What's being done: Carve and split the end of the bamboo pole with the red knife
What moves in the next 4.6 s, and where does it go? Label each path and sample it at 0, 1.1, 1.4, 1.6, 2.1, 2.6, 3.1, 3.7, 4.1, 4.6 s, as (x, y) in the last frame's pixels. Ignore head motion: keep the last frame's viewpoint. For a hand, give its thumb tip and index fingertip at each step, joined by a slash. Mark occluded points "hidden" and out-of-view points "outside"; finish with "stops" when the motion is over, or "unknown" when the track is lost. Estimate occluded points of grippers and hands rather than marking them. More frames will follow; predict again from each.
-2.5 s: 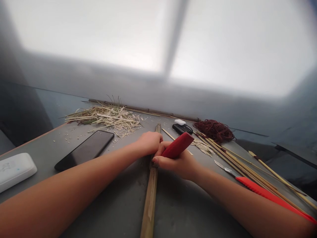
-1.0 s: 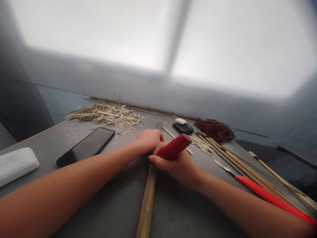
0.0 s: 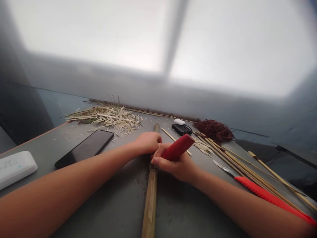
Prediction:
dark red-handled carving knife: (176, 149) (176, 148) (172, 156) (174, 162) (173, 149) (176, 149) (178, 152) stops
right hand: (154, 160)/(160, 164) (153, 160)/(160, 164) (148, 164)/(155, 170) (147, 166)/(152, 170) (151, 161)/(159, 164) (153, 159)/(159, 162) (154, 159)/(158, 161) (152, 163)/(155, 165) (150, 162)/(153, 166) (153, 162)/(157, 165)

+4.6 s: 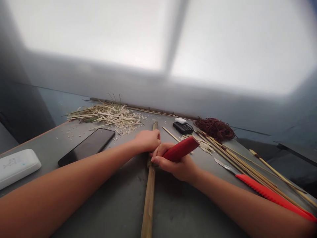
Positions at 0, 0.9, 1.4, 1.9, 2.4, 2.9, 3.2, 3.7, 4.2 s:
dark red-handled carving knife: (178, 151) (178, 154) (179, 152) (177, 150) (180, 159) (173, 152) (172, 153) (180, 153) (173, 152)
right hand: (154, 160)/(159, 163) (152, 162)/(156, 165) (153, 162)/(158, 164) (154, 160)/(160, 162) (153, 164)/(160, 168) (150, 164)/(156, 166) (149, 164)/(156, 168) (154, 162)/(161, 165) (149, 161)/(157, 166)

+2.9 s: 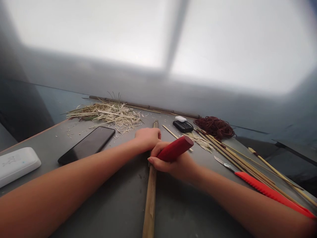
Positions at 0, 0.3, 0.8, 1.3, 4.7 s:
thick bamboo pole: (152, 178) (152, 179) (150, 178) (148, 179) (146, 175)
dark red-handled carving knife: (173, 150) (172, 151) (181, 151) (174, 150) (182, 156)
left hand: (160, 143)/(158, 141) (160, 144)/(158, 141) (159, 142)/(158, 141) (161, 142)/(158, 140) (159, 127)/(158, 133)

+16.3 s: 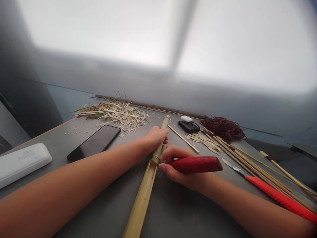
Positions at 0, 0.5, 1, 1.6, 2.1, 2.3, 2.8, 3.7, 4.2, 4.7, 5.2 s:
thick bamboo pole: hidden (147, 174) (145, 176) (151, 177) (152, 178) (152, 180) (147, 181) (144, 179) (138, 174) stops
dark red-handled carving knife: (192, 165) (180, 154) (173, 168) (169, 169) (172, 171) (177, 173) (176, 172) (172, 174) (163, 171) (160, 169) (160, 166)
right hand: (160, 164)/(166, 165) (163, 165)/(172, 155) (177, 169)/(174, 174) (184, 176)/(175, 177) (177, 171)/(181, 180) (182, 171)/(179, 180) (180, 171)/(176, 180) (173, 181)/(161, 170) (170, 177)/(167, 177) (168, 175)/(165, 175) (170, 173)/(164, 168)

